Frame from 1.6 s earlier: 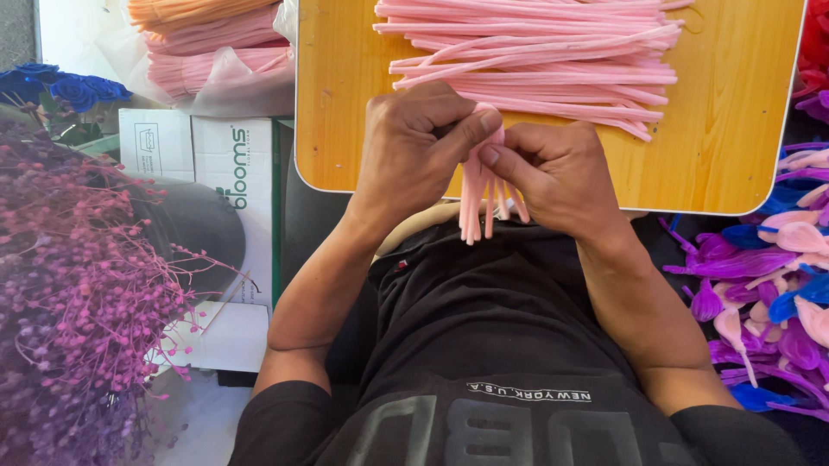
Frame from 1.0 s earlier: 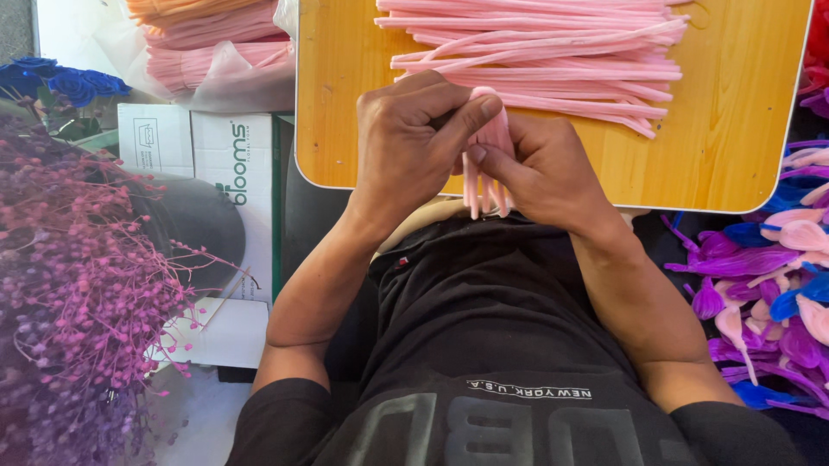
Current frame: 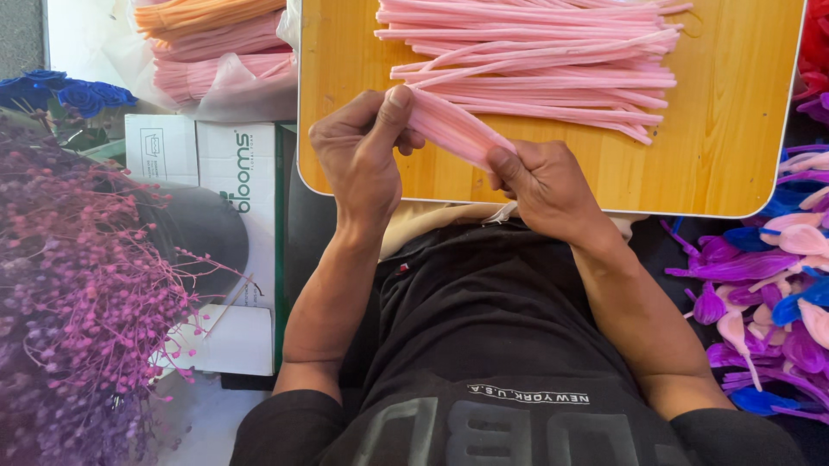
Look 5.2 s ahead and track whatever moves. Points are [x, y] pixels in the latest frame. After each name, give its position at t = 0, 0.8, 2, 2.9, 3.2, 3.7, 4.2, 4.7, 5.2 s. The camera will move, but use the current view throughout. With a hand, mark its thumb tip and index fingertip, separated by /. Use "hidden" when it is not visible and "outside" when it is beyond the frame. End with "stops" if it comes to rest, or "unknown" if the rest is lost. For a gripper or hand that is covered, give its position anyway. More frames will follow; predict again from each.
folded pink pipe cleaner bunch: [459, 132] [455, 136] [471, 174] [490, 199] [481, 194] [491, 192] [478, 180] [500, 203] [491, 187]
left hand: [402, 89]/[418, 118] [385, 89]/[388, 116] [519, 193]/[518, 173] [516, 200]/[517, 192] [515, 195]/[518, 194] [495, 186]/[495, 190] [480, 172]/[488, 188] [513, 203]/[520, 208] [503, 181]/[505, 186]
right hand: [493, 151]/[497, 187] [509, 147]/[522, 203] [526, 180]/[538, 213] [513, 206]/[517, 190] [522, 198]/[524, 194] [546, 186]/[549, 179] [543, 174]/[550, 182] [513, 197]/[519, 203] [514, 177]/[525, 197]

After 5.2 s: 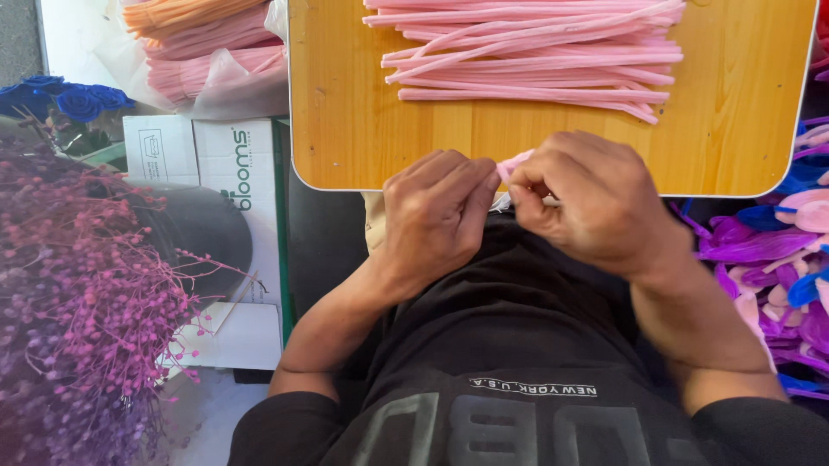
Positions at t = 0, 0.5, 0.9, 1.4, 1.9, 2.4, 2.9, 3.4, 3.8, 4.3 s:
folded pink pipe cleaner bunch: [482, 177] [508, 212] [497, 222] [491, 211] [498, 209] [498, 244] [495, 228] [491, 200] [496, 181] [490, 179]
left hand: [494, 171]/[496, 176] [524, 210]/[523, 235] [508, 223]/[518, 218] [511, 210]/[517, 205] [515, 213]/[520, 208] [519, 252]/[524, 255] [511, 236]/[512, 219] [501, 195]/[494, 189] [509, 173]/[498, 179] [501, 172]/[499, 173]
right hand: [505, 166]/[518, 186] [527, 207]/[531, 207] [570, 208]/[544, 190] [520, 204]/[513, 206] [538, 207]/[522, 192] [535, 260]/[524, 243] [539, 207]/[530, 204] [548, 205]/[554, 197] [522, 183]/[531, 166] [558, 184]/[551, 165]

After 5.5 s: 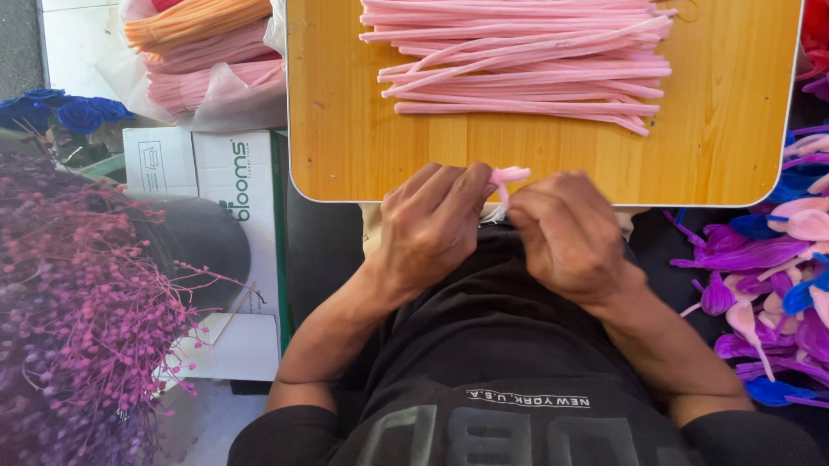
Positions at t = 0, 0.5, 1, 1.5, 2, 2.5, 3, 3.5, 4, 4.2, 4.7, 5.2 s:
folded pink pipe cleaner bunch: [474, 185] [467, 186] [467, 185] [459, 200] [467, 196] [467, 204] [439, 178] [467, 108] [524, 153] [528, 154] [531, 174] [525, 166]
left hand: [485, 177]/[483, 176] [480, 178]/[479, 176] [484, 182]/[482, 180] [482, 193]/[490, 200] [480, 191]/[485, 195] [486, 206]/[490, 204] [488, 193]/[478, 200] [502, 194]/[486, 166] [514, 221]/[504, 238] [508, 218]/[504, 233] [508, 218]/[506, 235] [495, 207]/[500, 220]
right hand: [504, 206]/[507, 204] [496, 186]/[490, 197] [493, 168]/[497, 162] [511, 203]/[517, 220] [504, 188]/[510, 203] [503, 200]/[501, 198] [504, 208]/[496, 209] [501, 188]/[493, 190] [486, 217]/[463, 176] [481, 190]/[447, 193] [542, 137]/[499, 168] [497, 176]/[464, 177]

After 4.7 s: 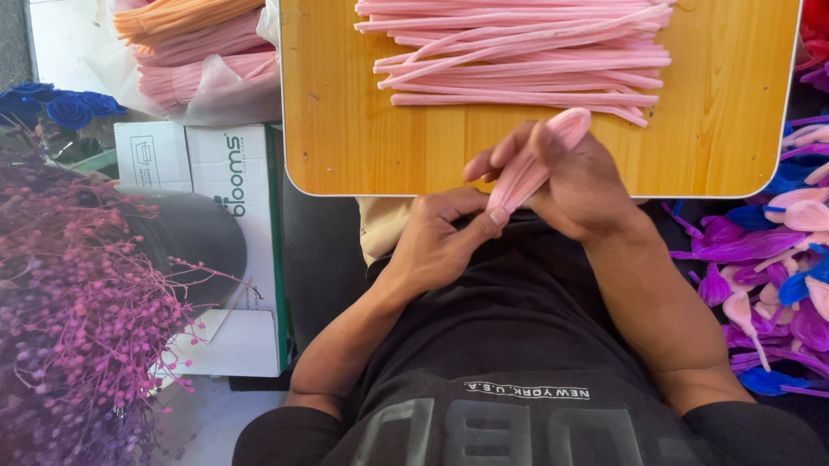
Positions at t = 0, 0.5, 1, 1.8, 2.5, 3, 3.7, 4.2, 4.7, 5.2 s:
folded pink pipe cleaner bunch: [531, 166] [525, 158] [526, 160] [510, 153] [514, 158] [529, 167] [523, 187] [503, 166] [485, 156] [506, 218]
left hand: [508, 210]/[505, 227] [494, 199]/[499, 212] [509, 212]/[504, 210] [492, 191]/[489, 185] [500, 202]/[499, 216] [511, 215]/[507, 244] [501, 222]/[495, 254] [488, 202]/[492, 236] [474, 189]/[477, 231] [479, 249]/[479, 284]
right hand: [542, 128]/[499, 160] [497, 168]/[463, 169] [532, 151]/[508, 113] [500, 177]/[499, 172] [480, 172]/[448, 175] [490, 153]/[458, 186] [521, 142]/[491, 167] [470, 177]/[441, 203] [517, 153]/[481, 127] [579, 90]/[537, 74]

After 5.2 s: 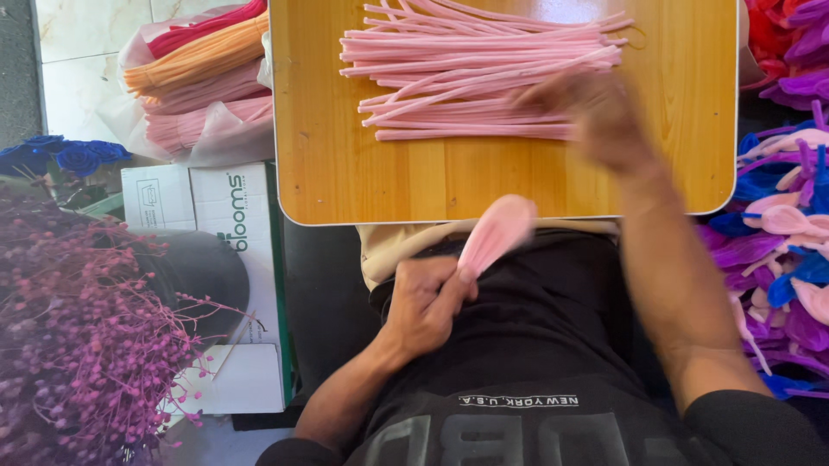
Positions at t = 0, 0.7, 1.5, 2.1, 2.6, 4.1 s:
folded pink pipe cleaner bunch: [494, 237] [502, 211] [482, 210] [477, 220] [459, 274] [438, 203]
left hand: [471, 267]/[473, 300] [482, 245]/[489, 273] [468, 242]/[476, 275] [484, 242]/[489, 234] [477, 220]/[485, 245] [409, 167]/[430, 174]
right hand: [552, 118]/[513, 106] [497, 171]/[472, 192] [476, 163]/[448, 178] [487, 181]/[485, 169] [483, 218]/[463, 212] [457, 219]/[449, 237]

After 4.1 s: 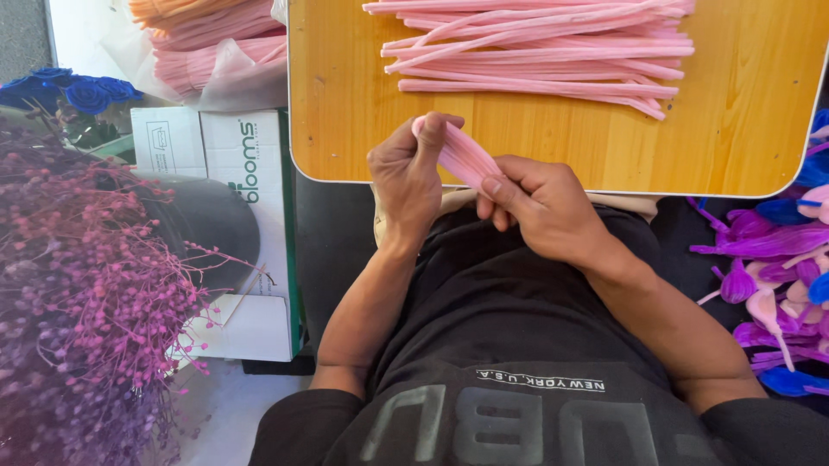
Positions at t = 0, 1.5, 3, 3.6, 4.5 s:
folded pink pipe cleaner bunch: [466, 158] [473, 162] [516, 206] [519, 216] [501, 211]
left hand: [438, 113]/[460, 124] [446, 115]/[437, 148] [488, 159]/[485, 153] [497, 155]/[492, 157] [491, 149]/[487, 155]
right hand: [485, 178]/[474, 197] [510, 198]/[521, 241] [491, 164]/[494, 162] [500, 169]/[506, 150] [486, 174]/[492, 167]

